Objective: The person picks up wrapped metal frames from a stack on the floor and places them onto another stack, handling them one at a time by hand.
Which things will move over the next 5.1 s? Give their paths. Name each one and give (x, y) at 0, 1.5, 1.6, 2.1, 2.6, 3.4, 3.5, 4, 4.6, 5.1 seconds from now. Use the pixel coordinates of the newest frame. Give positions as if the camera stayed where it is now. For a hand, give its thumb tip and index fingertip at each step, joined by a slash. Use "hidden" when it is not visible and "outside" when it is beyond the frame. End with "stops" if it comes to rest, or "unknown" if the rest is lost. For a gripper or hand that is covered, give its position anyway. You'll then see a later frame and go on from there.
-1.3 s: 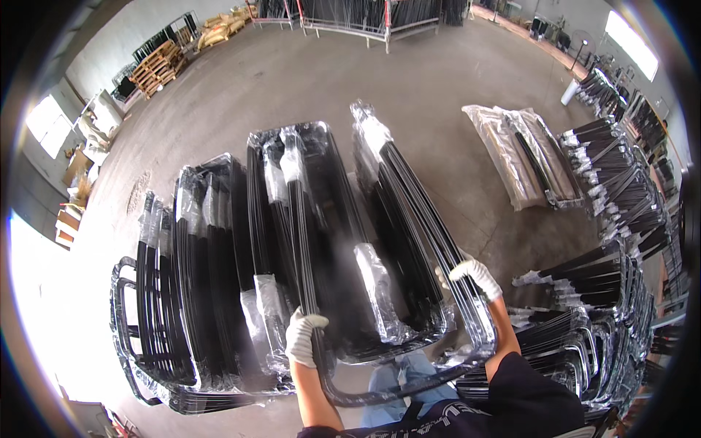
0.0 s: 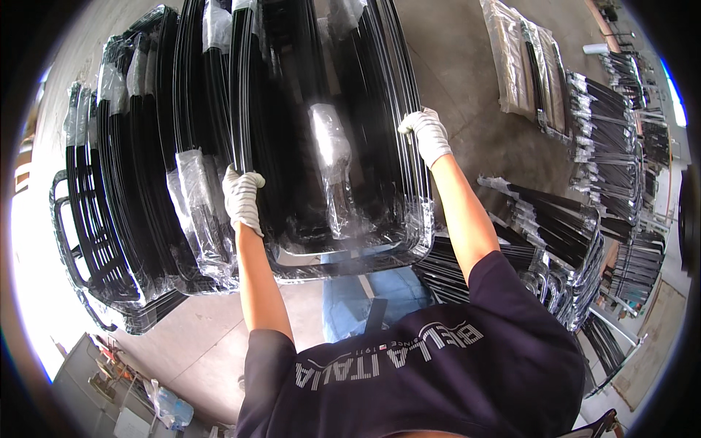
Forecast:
wrapped black U-shaped metal frame bundle: (329, 137) (330, 122) (334, 119) (333, 125) (334, 131) (372, 163) (343, 139) (316, 94) (214, 148) (215, 142)
left hand: (255, 175)/(250, 168) (308, 236)/(308, 238) (305, 230)/(307, 235) (297, 228)/(301, 232) (286, 234)/(285, 233) (194, 279)/(237, 265) (200, 282)/(239, 264) (245, 258)/(237, 252) (202, 182)/(134, 182) (190, 212)/(143, 202)
right hand: (402, 126)/(406, 122) (417, 197)/(424, 181) (410, 195)/(417, 180) (402, 191)/(411, 179) (402, 193)/(406, 177) (499, 148)/(465, 170) (451, 122)/(417, 138) (409, 94)/(385, 102) (212, 255)/(221, 225) (279, 122)/(298, 114)

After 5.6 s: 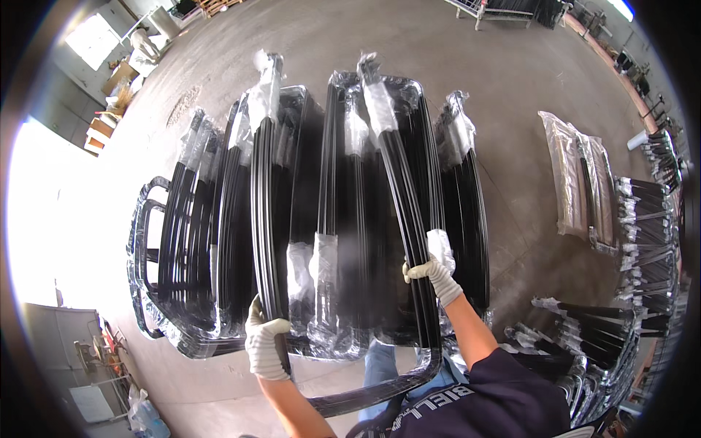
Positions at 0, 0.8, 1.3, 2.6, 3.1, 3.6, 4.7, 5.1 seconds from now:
wrapped black U-shaped metal frame bundle: (340, 246) (443, 247) (430, 235) (423, 236) (431, 239) (418, 242) (431, 238) (431, 238)
left hand: (284, 324)/(270, 291) (388, 292)/(380, 274) (382, 294)/(369, 268) (377, 331)/(377, 331) (396, 328)/(397, 328) (397, 330)/(403, 339) (350, 414)/(345, 402) outside/(290, 434)
right hand: (411, 275)/(406, 259) (497, 279)/(499, 266) (481, 256)/(492, 236) (474, 317)/(484, 311) (480, 318)/(473, 319) (480, 321)/(463, 316) (364, 406)/(358, 392) (290, 432)/(284, 420)

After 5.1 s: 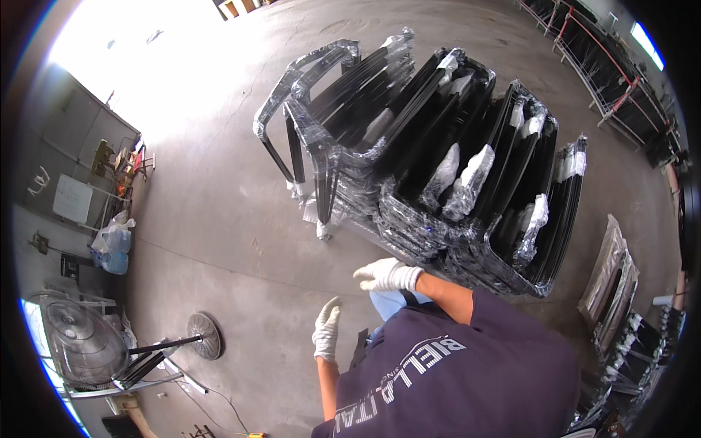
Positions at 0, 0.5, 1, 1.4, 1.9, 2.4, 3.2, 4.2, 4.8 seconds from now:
wrapped black U-shaped metal frame bundle: (283, 142) (283, 142) (291, 120) (305, 134) (282, 133) (261, 135) (252, 149) (201, 223) (231, 217)
left hand: (339, 306)/(339, 297) (279, 228)/(281, 222) (278, 105)/(274, 104) (294, 106)/(298, 108) (269, 106)/(273, 109) (237, 109)/(243, 115) (260, 109)/(255, 113) (189, 193)/(196, 190) (173, 156)/(185, 156)
right hand: (364, 282)/(359, 271) (293, 182)/(293, 179) (266, 183)/(275, 183) (250, 162)/(258, 160) (245, 168)/(252, 166) (250, 159)/(247, 170) (237, 167)/(236, 168) (158, 245)/(162, 246) (177, 275)/(185, 275)

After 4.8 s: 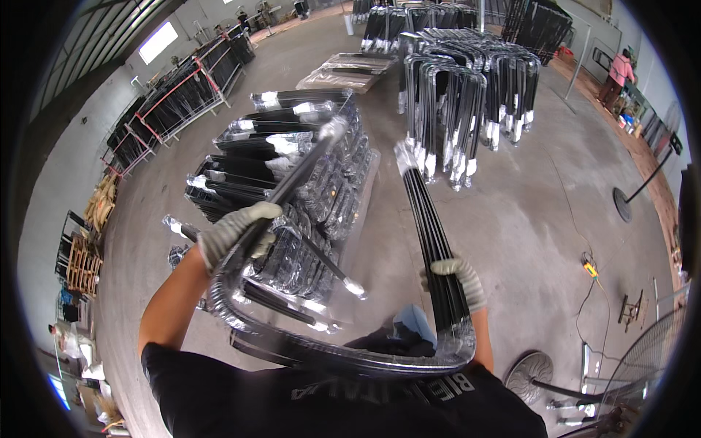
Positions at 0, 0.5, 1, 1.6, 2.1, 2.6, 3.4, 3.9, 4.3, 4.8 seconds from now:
wrapped black U-shaped metal frame bundle: (350, 274) (323, 180) (338, 179) (294, 161) (279, 165) (284, 166) (283, 173) (283, 167) (283, 172) (282, 165)
left hand: (276, 207)/(277, 224) (270, 168)/(279, 180) (319, 204)/(325, 211) (284, 176)/(286, 183) (264, 172)/(265, 174) (285, 181)/(281, 191) (307, 201)/(310, 206) (308, 184)/(288, 193) (303, 193)/(291, 208) (317, 207)/(313, 214)
right hand: (437, 266)/(432, 263) (357, 113)/(359, 120) (336, 125)/(336, 127) (299, 115)/(298, 118) (275, 122)/(277, 124) (304, 128)/(304, 127) (328, 142)/(331, 148) (331, 145)/(322, 136) (325, 135)/(321, 136) (320, 129)/(316, 130)

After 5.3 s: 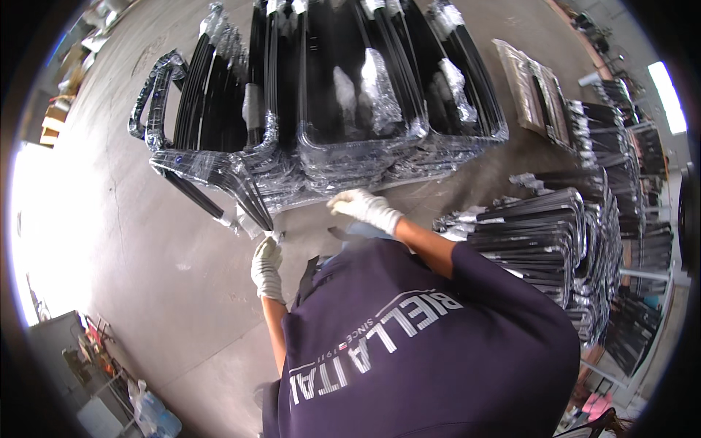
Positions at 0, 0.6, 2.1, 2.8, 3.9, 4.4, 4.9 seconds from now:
wrapped black U-shaped metal frame bundle: (219, 186) (219, 186) (219, 186) (219, 186) (199, 253) (199, 253) (210, 273)
left hand: (267, 243)/(268, 238) (231, 272)/(238, 265) (318, 143)/(313, 146) (240, 194)/(254, 201) (135, 237)/(152, 220) (147, 221)/(154, 227) (174, 252)/(173, 254)
right hand: (335, 207)/(331, 205) (270, 231)/(273, 236) (334, 127)/(325, 145) (228, 147)/(235, 134) (225, 242)/(230, 248) (244, 241)/(240, 247) (245, 258)/(244, 262)

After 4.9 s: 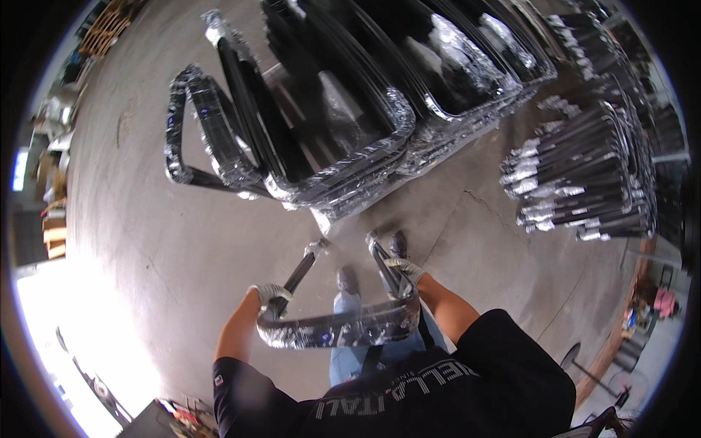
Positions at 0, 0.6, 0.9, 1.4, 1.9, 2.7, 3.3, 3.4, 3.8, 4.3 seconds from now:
wrapped black U-shaped metal frame bundle: (340, 301) (345, 326) (365, 334) (441, 347) (502, 333) (568, 111) (556, 56) (549, 51) (524, 37) (497, 14)
left hand: (291, 300)/(288, 303) (308, 310)/(306, 313) (328, 315)/(325, 316) (410, 316)/(405, 317) (450, 313)/(443, 298) (523, 75)/(508, 69) (530, 42)/(521, 40) (521, 41)/(512, 40) (501, 32)/(494, 33) (472, 11)/(468, 11)
right hand: (387, 264)/(384, 270) (390, 303)/(389, 310) (417, 335)/(415, 337) (476, 374)/(482, 362) (538, 375)/(556, 340) (611, 153)/(605, 126) (592, 74)/(581, 56) (584, 66)/(572, 49) (556, 42)/(541, 31) (529, 17)/(516, 10)

